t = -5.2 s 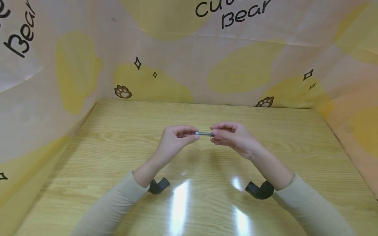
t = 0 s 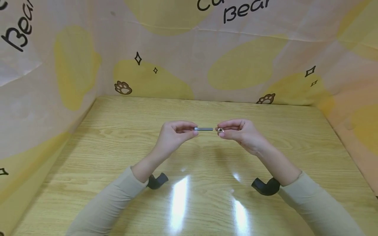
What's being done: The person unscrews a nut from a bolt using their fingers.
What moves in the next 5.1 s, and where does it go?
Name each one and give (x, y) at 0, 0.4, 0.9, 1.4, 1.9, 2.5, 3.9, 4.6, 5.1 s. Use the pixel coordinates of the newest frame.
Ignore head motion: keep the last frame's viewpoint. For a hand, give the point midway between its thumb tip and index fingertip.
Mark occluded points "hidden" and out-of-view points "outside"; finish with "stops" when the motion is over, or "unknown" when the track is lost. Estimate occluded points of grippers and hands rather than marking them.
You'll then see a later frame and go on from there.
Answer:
silver metal bolt: (204, 129) (202, 129) (203, 131) (202, 133) (201, 134) (202, 137) (200, 145) stops
silver hex nut: (220, 130) (223, 131) (224, 133) (225, 134) (224, 136) (221, 138) (215, 145) stops
left hand: (196, 130) (194, 130) (194, 133) (194, 134) (194, 135) (195, 137) (195, 145) (193, 147) (193, 147)
right hand: (217, 131) (219, 133) (221, 135) (221, 136) (222, 137) (218, 140) (212, 146) (210, 148) (211, 149)

